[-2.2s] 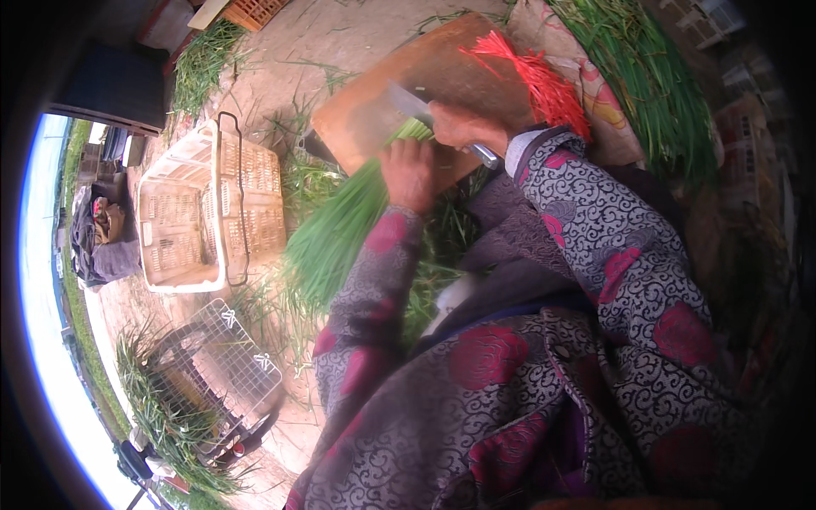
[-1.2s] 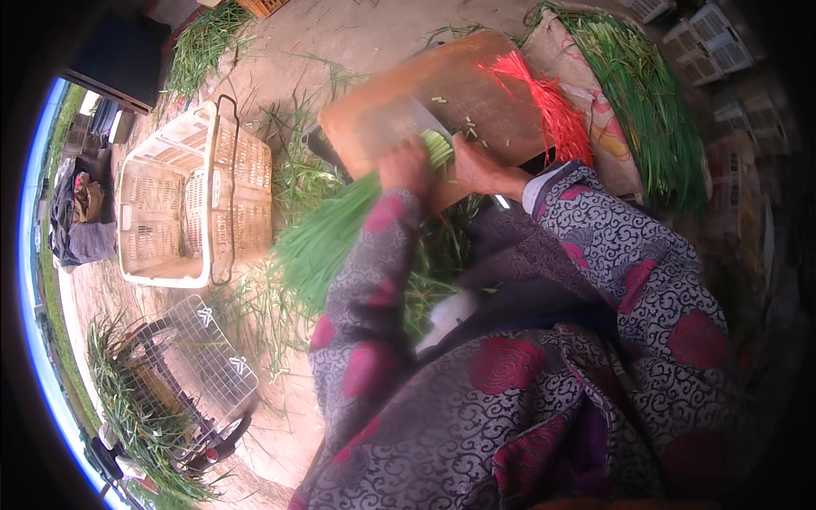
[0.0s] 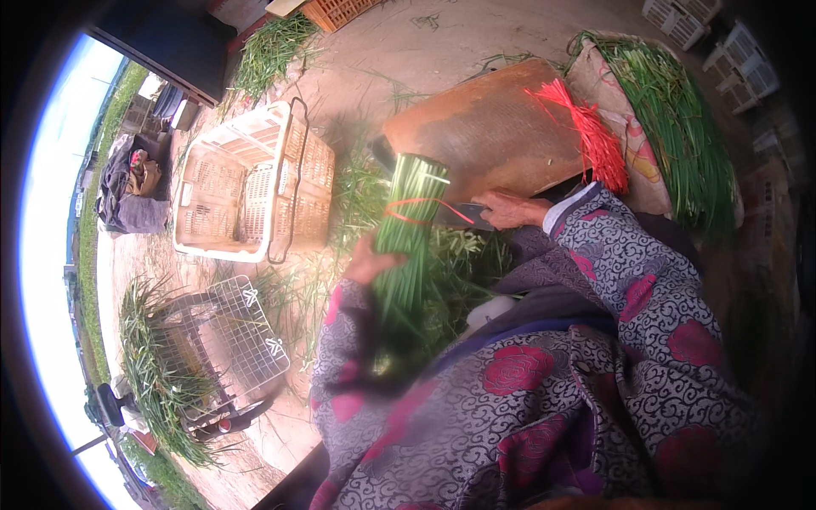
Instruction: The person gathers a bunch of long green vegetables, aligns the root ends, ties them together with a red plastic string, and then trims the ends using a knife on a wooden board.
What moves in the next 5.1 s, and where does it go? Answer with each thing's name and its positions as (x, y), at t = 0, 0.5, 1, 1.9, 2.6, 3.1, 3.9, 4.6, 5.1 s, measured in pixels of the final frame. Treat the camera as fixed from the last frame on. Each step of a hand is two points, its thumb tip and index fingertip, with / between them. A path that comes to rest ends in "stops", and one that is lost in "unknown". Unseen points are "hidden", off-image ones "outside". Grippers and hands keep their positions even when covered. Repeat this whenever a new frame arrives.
green chive bunch tied with red string: (403, 255) (435, 254) (437, 258) (434, 250) (490, 204) (488, 258) (515, 259) stops
steel cleaver knife: (462, 214) (518, 135) stops
left hand: (401, 258)/(400, 233) (426, 271)/(431, 244) (420, 272)/(434, 240) (414, 262)/(438, 233) (508, 250)/(450, 192) (477, 276)/(475, 226) (514, 290)/(492, 251) stops
right hand: (487, 207)/(479, 203) (492, 154)/(496, 129) (515, 136)/(509, 123) (478, 143)/(483, 129) (513, 154)/(474, 156) (520, 189)/(484, 201) (538, 155)/(544, 144) (543, 186)/(541, 179) (529, 218)/(525, 212)

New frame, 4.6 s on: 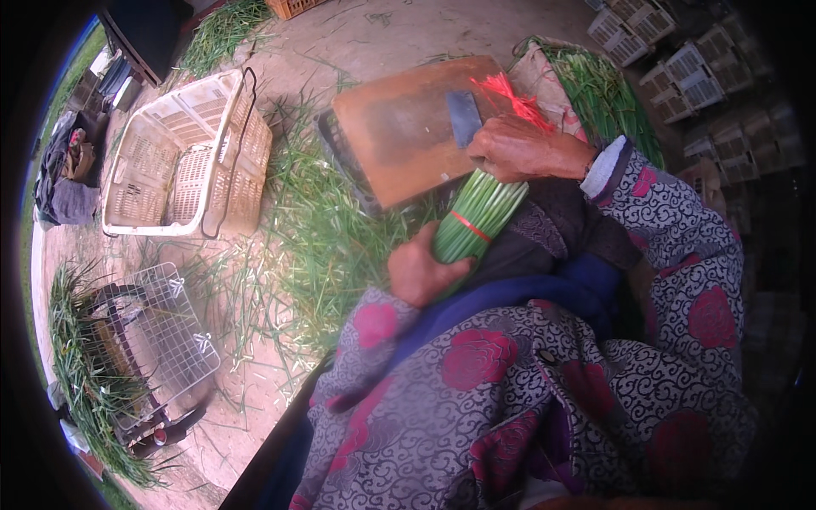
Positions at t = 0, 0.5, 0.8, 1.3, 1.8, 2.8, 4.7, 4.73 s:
green chive bunch tied with red string: (468, 229) (464, 232) (464, 231) (466, 230) (465, 228) (465, 228) (438, 122) (441, 123)
left hand: (467, 262)/(435, 224) (467, 263)/(436, 224) (467, 263)/(437, 224) (467, 260)/(436, 223) (467, 260)/(438, 224) (465, 260)/(437, 223) (406, 42)/(419, 50) (416, 42)/(428, 50)
right hand: (491, 159)/(489, 154) (481, 184)/(477, 179) (477, 167)/(483, 163) (489, 170)/(489, 159) (485, 142)/(488, 141) (479, 161)/(481, 155) (596, 168)/(582, 169) (599, 174)/(582, 174)

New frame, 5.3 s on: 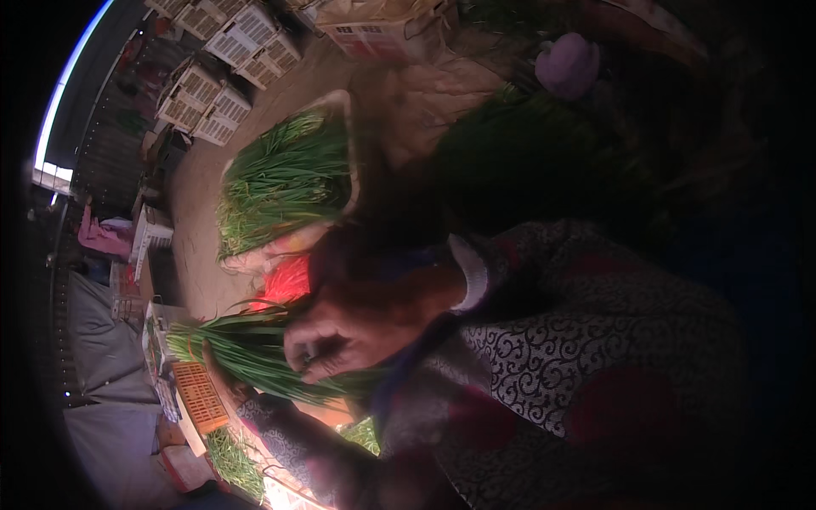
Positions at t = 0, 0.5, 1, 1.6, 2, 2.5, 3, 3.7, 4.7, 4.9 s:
green chive bunch tied with red string: (265, 351) (364, 221) (468, 197) (558, 214) (537, 185) hidden hidden hidden hidden hidden
loose bunch of green chives: hidden hidden hidden hidden hidden hidden hidden (257, 196) (252, 186) (214, 221)
left hand: (207, 341)/(219, 326) (370, 202)/(356, 190) (427, 243)/(417, 212) (394, 284)/(387, 259) (375, 327)/(366, 299) (296, 336)/(286, 313) (298, 341)/(291, 315) (295, 335)/(293, 310) (241, 280)/(238, 267) (209, 299)/(207, 284)
right hand: (326, 380)/(313, 355) (366, 235)/(347, 210) (490, 163)/(483, 157) (554, 170)/(560, 168) (546, 199)/(555, 193) (270, 202)/(262, 167) (248, 169)/(255, 156) (253, 208)/(240, 179) (228, 177)/(228, 174) (198, 223)/(197, 216)

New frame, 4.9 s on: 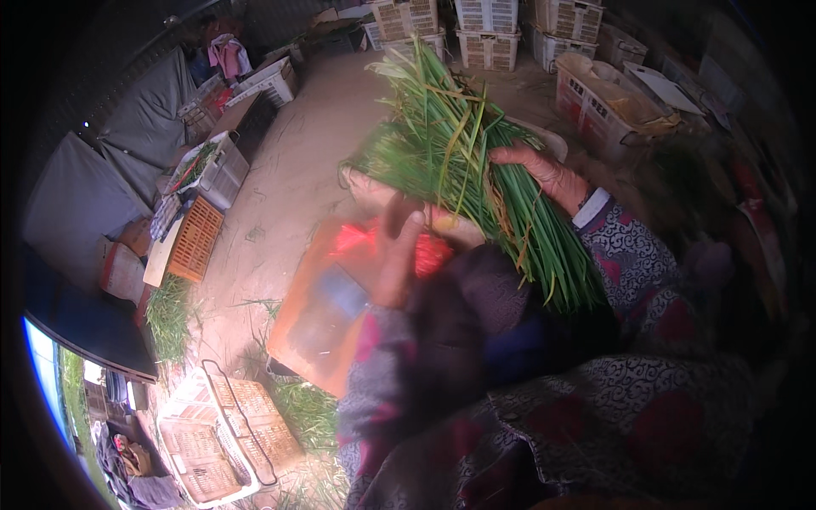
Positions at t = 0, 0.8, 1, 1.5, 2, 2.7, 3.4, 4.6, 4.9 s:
loose bunch of green chives: (491, 172) (303, 384) (300, 396) (311, 399) (343, 410) (273, 456) (309, 445) (320, 423) (319, 424)
left hand: (412, 218)/(394, 198) (272, 406)/(275, 401) (276, 416)/(280, 412) (282, 449)/(288, 445) (354, 451)/(344, 460) (276, 454)/(277, 439) (294, 456)/(302, 412) (361, 440)/(347, 430) (357, 442)/(344, 434)
right hand: (484, 159)/(469, 149) (292, 404)/(279, 391) (292, 415)/(280, 404) (315, 424)/(294, 413) (368, 411)/(329, 401) (332, 457)/(290, 454) (214, 390)/(226, 381) (291, 392)/(271, 375) (252, 308)/(255, 312)

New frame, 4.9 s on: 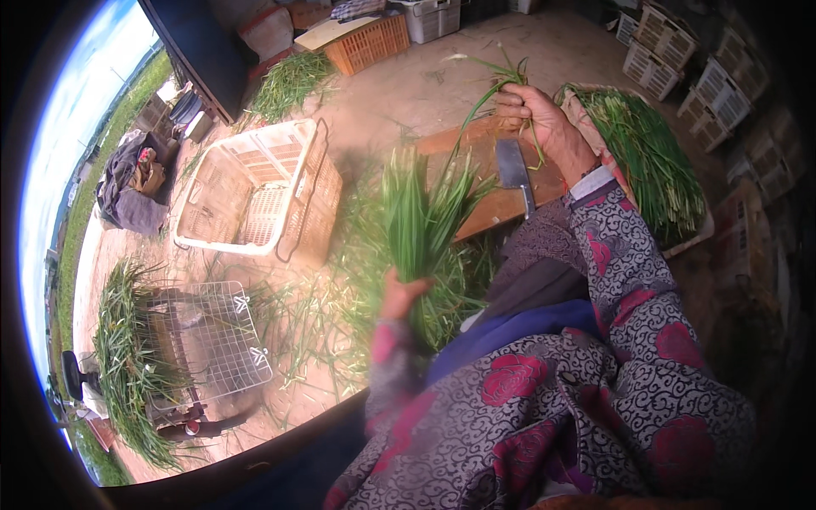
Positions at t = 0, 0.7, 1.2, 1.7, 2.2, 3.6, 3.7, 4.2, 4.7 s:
loose bunch of green chives: (417, 236) (415, 232) (411, 227) (361, 233) (341, 242) (407, 243) (405, 240) (369, 246) (395, 245)
left hand: (433, 279)/(426, 264) (427, 279)/(422, 269) (404, 274)/(399, 258) (369, 277)/(366, 265) (359, 267)/(359, 250) (422, 278)/(422, 264) (419, 277)/(416, 262) (389, 276)/(381, 265) (412, 275)/(408, 267)
right hand: (502, 91)/(501, 95) (445, 205)/(451, 208) (482, 157)/(465, 146) (540, 39)/(539, 40) (457, 256)/(458, 244) (446, 159)/(440, 159) (453, 151)/(451, 150) (501, 145)/(503, 149) (450, 163)/(455, 173)

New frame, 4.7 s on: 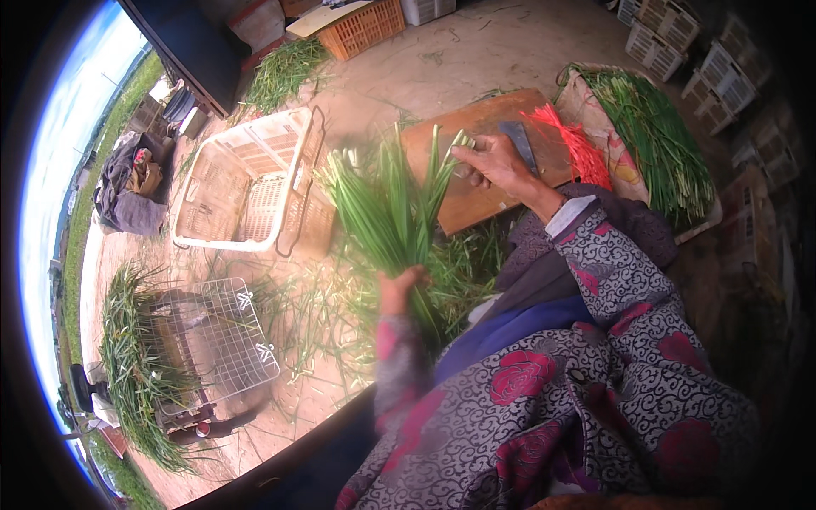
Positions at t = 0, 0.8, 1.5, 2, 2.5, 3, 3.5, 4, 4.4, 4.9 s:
loose bunch of green chives: (398, 236) (404, 237) (409, 242) (419, 243) (420, 239) (367, 248) (394, 238) (385, 239) (388, 245) (385, 247)
left hand: (417, 267)/(412, 259) (430, 269)/(425, 257) (424, 276)/(425, 262) (431, 280)/(427, 270) (429, 273)/(427, 268) (383, 271)/(379, 268) (413, 264)/(410, 258) (403, 264)/(400, 261) stops
right hand: (454, 150)/(459, 160) (423, 183)/(417, 157) (450, 76)/(439, 84) (447, 118)/(459, 114) (466, 181)/(467, 174) (504, 72)/(499, 74) (425, 170)/(425, 170) (455, 152)/(445, 158) (497, 132)/(478, 139) (442, 192)/(437, 194)

